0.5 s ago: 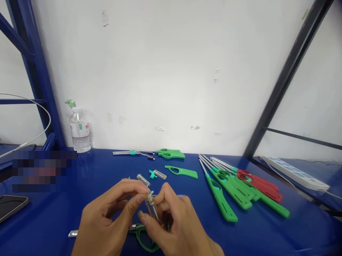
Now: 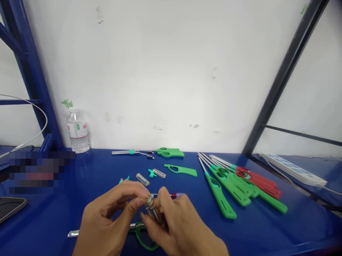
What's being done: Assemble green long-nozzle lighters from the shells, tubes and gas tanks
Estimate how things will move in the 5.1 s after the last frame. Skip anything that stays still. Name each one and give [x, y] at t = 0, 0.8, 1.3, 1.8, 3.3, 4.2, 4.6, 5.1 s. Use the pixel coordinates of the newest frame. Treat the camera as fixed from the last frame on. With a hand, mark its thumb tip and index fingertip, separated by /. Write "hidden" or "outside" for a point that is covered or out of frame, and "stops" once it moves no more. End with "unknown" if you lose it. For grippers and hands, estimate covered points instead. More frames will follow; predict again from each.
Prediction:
clear gas tank: [153, 208] [173, 198] [166, 214] [163, 221] [159, 223] [158, 216] [158, 212] [162, 206]
green lighter body with long metal nozzle: [143, 235] [143, 235] [153, 234] [152, 232] [147, 226] [148, 223] [150, 225] [158, 233]
left hand: [149, 193]/[146, 203] [135, 216]/[143, 214] [128, 222]/[132, 230] unknown
right hand: [144, 218]/[152, 216] [176, 214]/[172, 214] [172, 231]/[166, 227] [168, 224]/[166, 228] [162, 220]/[164, 226] [169, 212]/[160, 220] [167, 211]/[155, 216] [165, 207]/[157, 214]

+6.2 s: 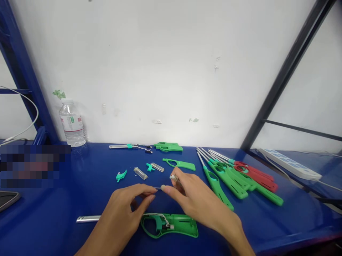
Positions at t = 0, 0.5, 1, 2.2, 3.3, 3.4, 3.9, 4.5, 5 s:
clear gas tank: [176, 179] [170, 193] [170, 194] [167, 191] [168, 191] [168, 192] [169, 193] [169, 195] [169, 196]
left hand: [153, 194]/[158, 195] [154, 195]/[160, 197] [156, 196]/[162, 197] [154, 193]/[158, 200] [154, 192]/[157, 200] [154, 192]/[157, 200] [154, 193]/[157, 202] [154, 194]/[157, 202] [153, 196]/[156, 205]
right hand: [165, 186]/[176, 192] [162, 198]/[161, 201] [160, 199]/[159, 203] [165, 195]/[157, 193] [166, 194]/[162, 198] [166, 195]/[162, 198] [164, 198]/[163, 197] [165, 201]/[162, 199] [164, 202]/[159, 200]

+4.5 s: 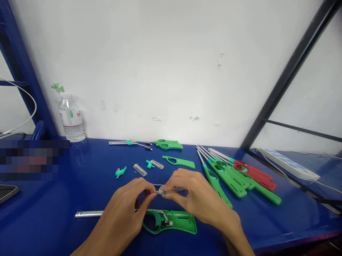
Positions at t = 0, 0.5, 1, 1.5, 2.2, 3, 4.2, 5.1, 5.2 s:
clear gas tank: [169, 191] [168, 193] [169, 189] [170, 191] [168, 194] [168, 195] [171, 206] stops
green lighter body with long metal nozzle: [157, 220] [157, 220] [157, 220] [157, 220] [157, 219] [159, 221] [147, 217] stops
left hand: [154, 190]/[157, 199] [152, 193]/[155, 201] [152, 189]/[155, 196] [152, 191]/[155, 200] [137, 200]/[142, 201] [135, 209]/[139, 216] [123, 207]/[131, 206] [137, 206]/[145, 214] [136, 205]/[144, 216]
right hand: [164, 197]/[162, 195] [163, 199]/[159, 197] [163, 197]/[160, 190] [163, 199]/[161, 195] [162, 201]/[161, 199] [161, 203]/[161, 200] [166, 217]/[165, 211] [169, 216]/[166, 212] [169, 217]/[166, 212]

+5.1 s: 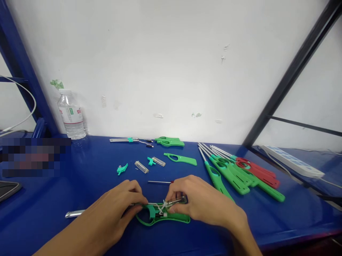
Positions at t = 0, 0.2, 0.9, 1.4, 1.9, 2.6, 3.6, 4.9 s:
clear gas tank: [174, 203] [174, 203] [174, 202] [174, 203] [174, 203] [175, 204] [174, 206] [174, 213]
left hand: [138, 203]/[147, 211] [138, 202]/[145, 213] [137, 201]/[143, 210] [123, 202]/[128, 210] [132, 202]/[129, 213] [135, 204]/[140, 209] [134, 210]/[141, 215] [133, 210]/[140, 216]
right hand: [170, 213]/[168, 209] [170, 214]/[168, 209] [170, 213]/[167, 208] [170, 213]/[167, 208] [170, 213]/[168, 209] [169, 214]/[165, 211] [169, 216]/[165, 213] [169, 213]/[162, 206]

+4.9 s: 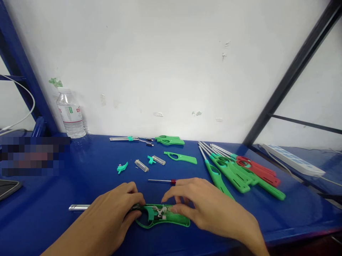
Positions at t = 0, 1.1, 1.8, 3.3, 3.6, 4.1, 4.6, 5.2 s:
clear gas tank: [174, 211] [171, 214] [171, 214] [167, 218] hidden hidden hidden hidden
green half-shell cover: [182, 157] [182, 157] [182, 157] [163, 206] [158, 216] [158, 217] stops
left hand: [132, 209]/[140, 215] [142, 210]/[143, 210] [133, 208]/[141, 215] unknown
right hand: [169, 211]/[162, 204] [166, 212]/[158, 217] [167, 216]/[157, 220] [184, 218]/[164, 187] [178, 227]/[158, 202] [172, 230]/[156, 212] [172, 230]/[158, 217] [170, 231]/[156, 215]

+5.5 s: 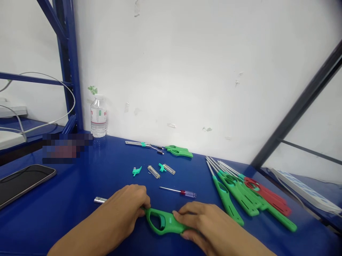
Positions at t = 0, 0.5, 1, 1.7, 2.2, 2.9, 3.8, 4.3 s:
green lighter body with long metal nozzle: [161, 223] [162, 223] [167, 217] [181, 221] [182, 225] [178, 217] [178, 219] [168, 214]
green half-shell cover: [173, 223] [173, 223] [179, 220] [190, 224] [192, 227] [186, 213] [189, 217] [178, 212]
left hand: [138, 211]/[144, 215] [136, 210]/[146, 210] [144, 203]/[148, 208] [157, 205]/[164, 215] [163, 217]/[179, 211] [176, 221]/[181, 213] [175, 223]/[182, 219] [163, 220]/[175, 210]
right hand: [184, 237]/[173, 226] [180, 239]/[173, 228] [181, 235]/[175, 218] [186, 237]/[178, 214] [185, 243]/[178, 222] [188, 231]/[185, 208] [189, 228]/[184, 214] [189, 195]/[180, 193]

